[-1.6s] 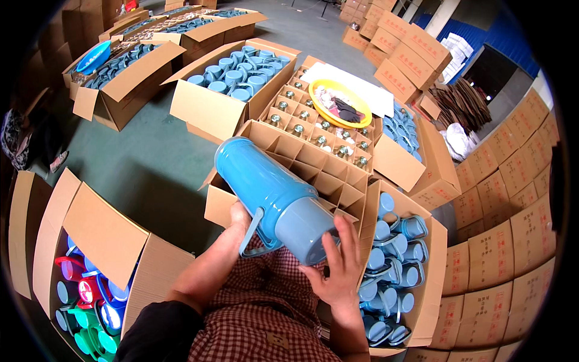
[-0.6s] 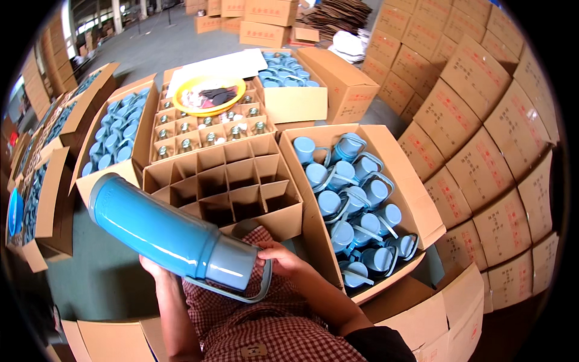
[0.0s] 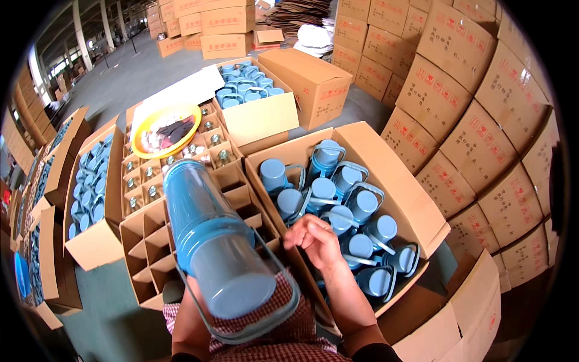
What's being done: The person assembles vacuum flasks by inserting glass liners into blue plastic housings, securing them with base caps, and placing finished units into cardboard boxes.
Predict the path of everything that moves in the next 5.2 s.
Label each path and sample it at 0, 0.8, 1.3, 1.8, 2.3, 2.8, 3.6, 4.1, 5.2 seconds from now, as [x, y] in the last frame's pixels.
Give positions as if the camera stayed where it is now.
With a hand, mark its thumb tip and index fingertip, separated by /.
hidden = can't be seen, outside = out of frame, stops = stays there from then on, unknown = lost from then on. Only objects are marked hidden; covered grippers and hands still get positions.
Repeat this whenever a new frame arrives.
blue vacuum flask with handle: [210, 237] [284, 174] [318, 157] [299, 168] [299, 168] [299, 168] hidden hidden hidden
empty cardboard box with dividers: [163, 244] [163, 244] [163, 244] [163, 244] [186, 237] [167, 247] [186, 139] [445, 264] [460, 214]
left hand: [209, 233]/[219, 227] [285, 181]/[294, 181] [299, 178]/[307, 181] [257, 202]/[261, 198] [170, 295]/[172, 290] [155, 299]/[145, 297] unknown
right hand: [308, 230]/[294, 233] [273, 198]/[281, 186] [283, 211]/[287, 206] [287, 205]/[288, 190] [265, 260]/[264, 253] [240, 243]/[244, 238] unknown

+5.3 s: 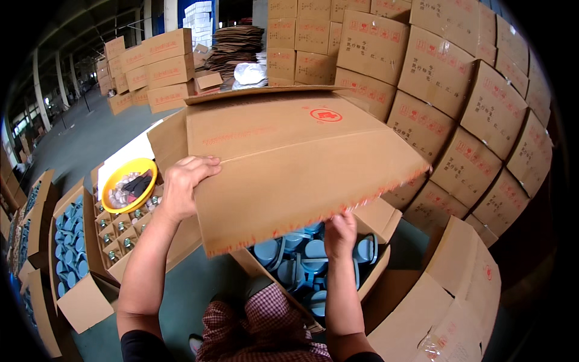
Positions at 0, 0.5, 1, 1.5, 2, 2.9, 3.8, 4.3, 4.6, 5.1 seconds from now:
empty cardboard box with dividers: [289, 167] [291, 180] [295, 174] [301, 171] [315, 177] [250, 209] [293, 202] [307, 211] stops
white foam sheet: hidden [302, 192] [302, 192] [311, 201] [425, 270] [354, 185] [263, 134] stops
left hand: [214, 187]/[218, 166] [224, 144]/[221, 141] [246, 116]/[237, 118] [272, 134]/[256, 135] [334, 179]/[322, 165] [290, 261]/[290, 252] [282, 263]/[284, 255] [277, 260]/[279, 252] stops
right hand: [329, 217]/[325, 203] [304, 237]/[305, 236] [254, 245]/[248, 247] [312, 164]/[312, 164] [488, 271]/[482, 282] [414, 240]/[411, 250] [294, 158]/[288, 151] outside unknown

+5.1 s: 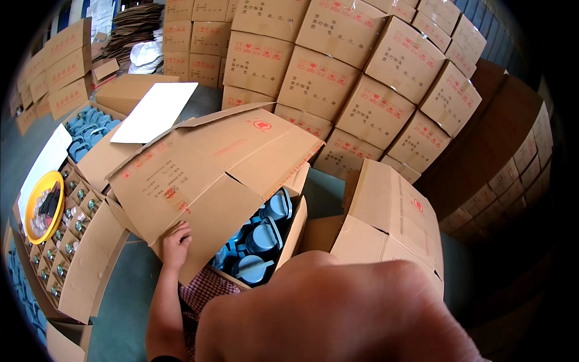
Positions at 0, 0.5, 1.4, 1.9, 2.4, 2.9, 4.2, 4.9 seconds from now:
empty cardboard box with dividers: [213, 178] [209, 179] [204, 178] [202, 181] [195, 181] [188, 182] [193, 179] [193, 181]
left hand: [189, 238]/[189, 231] [190, 238]/[189, 230] [188, 239]/[189, 232] [183, 236]/[180, 228] [178, 231]/[171, 224] stops
right hand: outside outside [268, 174]/[246, 174] [272, 225]/[270, 229] [267, 209]/[255, 212] [259, 204]/[250, 206] [260, 207]/[250, 208] [256, 209]/[252, 209]

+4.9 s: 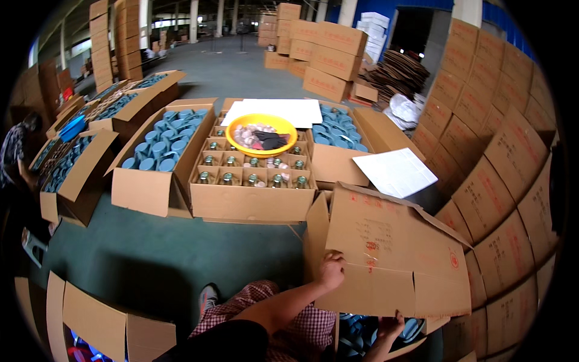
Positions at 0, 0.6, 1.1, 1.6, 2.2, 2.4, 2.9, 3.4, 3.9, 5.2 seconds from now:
empty cardboard box with dividers: [389, 253] [408, 262] outside outside outside outside outside outside outside hidden
left hand: [340, 269]/[342, 264] [317, 241]/[322, 235] [418, 322]/[428, 306] outside [333, 321]/[337, 320] [334, 322]/[338, 321] [335, 331]/[340, 329] [335, 329]/[340, 328] [332, 330]/[338, 329] [198, 275]/[196, 272]
right hand: [398, 313]/[396, 311] [400, 292]/[402, 289] unknown

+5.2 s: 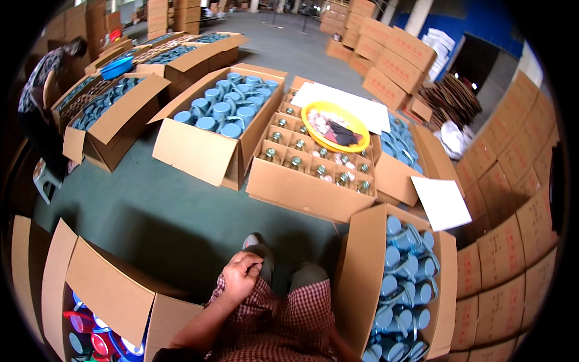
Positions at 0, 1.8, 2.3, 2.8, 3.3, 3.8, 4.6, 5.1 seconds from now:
white foam sheet: [441, 203] [441, 203] [441, 203] [441, 203] [436, 201] [410, 137] [388, 77] [435, 148]
left hand: [255, 264]/[256, 260] [287, 188]/[285, 184] [286, 194]/[286, 187] [260, 158]/[259, 154] [311, 184]/[313, 175] [321, 182]/[321, 175] [317, 177]/[317, 171] [314, 174]/[314, 169]
right hand: [316, 320]/[317, 318] [328, 275]/[327, 274] [342, 277]/[340, 275] [379, 226]/[378, 222] [428, 218]/[418, 222] [418, 178]/[416, 178] [389, 143]/[386, 146] [432, 174]/[436, 182]

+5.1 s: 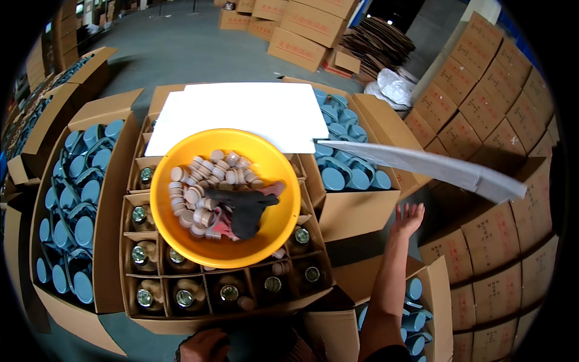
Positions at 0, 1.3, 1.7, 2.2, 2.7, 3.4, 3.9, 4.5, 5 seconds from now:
white foam sheet: [425, 166] [387, 169] [334, 128] [299, 120] stops
yellow basin of stoppers and gloves: [225, 197] [225, 197] [225, 197] [220, 198] [212, 193] [222, 121] stops
cardboard box of blue flask housings: [80, 208] [80, 208] [80, 208] [80, 208] [80, 208] [80, 208] [80, 208] [81, 226] [87, 288]
small round flask stopper: hidden hidden hidden hidden hidden [280, 268] [280, 268] [263, 276] [188, 287]
left hand: [225, 346]/[221, 334] [236, 337]/[229, 325] [231, 335]/[225, 322] [221, 337]/[215, 323] [228, 343]/[222, 330] [218, 347]/[213, 333] [124, 311]/[114, 301] [120, 314]/[114, 308] outside
right hand: [419, 205]/[421, 207] [391, 197]/[386, 195] [327, 146]/[327, 150] [294, 170]/[294, 170] [286, 216]/[280, 210] [271, 203]/[267, 202] [270, 241]/[284, 239] [254, 273]/[260, 267] [180, 293]/[184, 284]

